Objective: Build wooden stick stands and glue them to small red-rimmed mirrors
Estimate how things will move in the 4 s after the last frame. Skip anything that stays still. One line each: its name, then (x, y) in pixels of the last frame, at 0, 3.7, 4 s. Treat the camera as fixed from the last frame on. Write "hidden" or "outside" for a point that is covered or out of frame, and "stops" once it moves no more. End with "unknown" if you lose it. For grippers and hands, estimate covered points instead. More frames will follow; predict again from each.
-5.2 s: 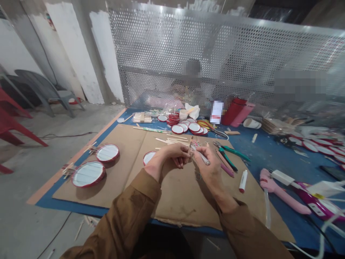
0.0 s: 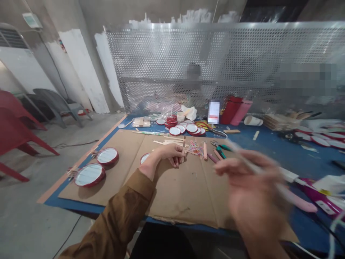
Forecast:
white-handled craft knife: (253, 165) hidden (197, 154)

